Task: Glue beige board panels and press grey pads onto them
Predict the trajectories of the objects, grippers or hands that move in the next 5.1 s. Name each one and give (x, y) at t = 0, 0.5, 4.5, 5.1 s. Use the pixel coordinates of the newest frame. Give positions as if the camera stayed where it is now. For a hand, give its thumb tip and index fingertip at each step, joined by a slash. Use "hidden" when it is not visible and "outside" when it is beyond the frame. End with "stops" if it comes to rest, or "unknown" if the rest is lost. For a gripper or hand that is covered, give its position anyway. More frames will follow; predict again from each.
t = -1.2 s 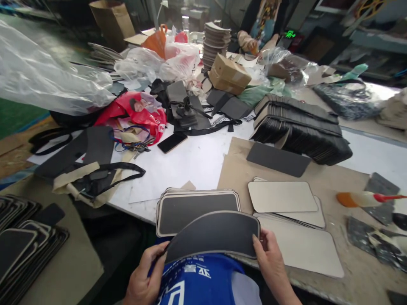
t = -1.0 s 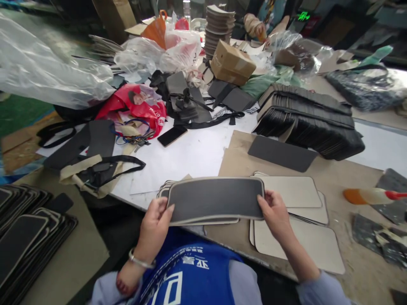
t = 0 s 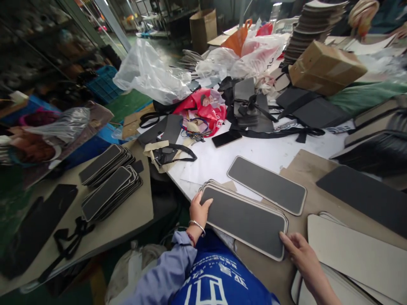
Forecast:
beige panel with grey pad: (243, 220) (239, 218) (235, 214) (238, 213)

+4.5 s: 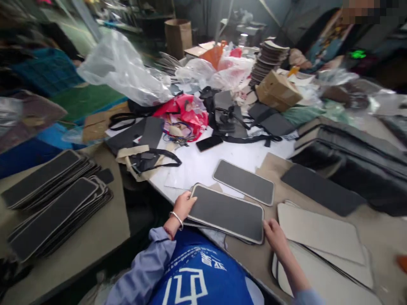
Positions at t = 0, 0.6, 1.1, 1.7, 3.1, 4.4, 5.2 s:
beige panel with grey pad: (226, 213) (227, 213) (236, 213) (235, 217) (225, 217) (228, 215) (230, 217)
right hand: (264, 221)/(270, 230) (267, 224)/(270, 231) (275, 224)/(276, 229) (273, 223)/(277, 236) (263, 224)/(265, 236) (266, 225)/(272, 238) (271, 227)/(277, 239)

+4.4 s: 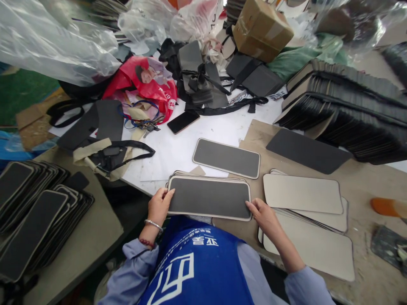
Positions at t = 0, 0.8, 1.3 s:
left hand: (173, 191)/(171, 197) (173, 191)/(170, 195) (192, 154)/(191, 152)
right hand: (247, 201)/(254, 211) (252, 202)/(258, 210) (253, 165)/(260, 163)

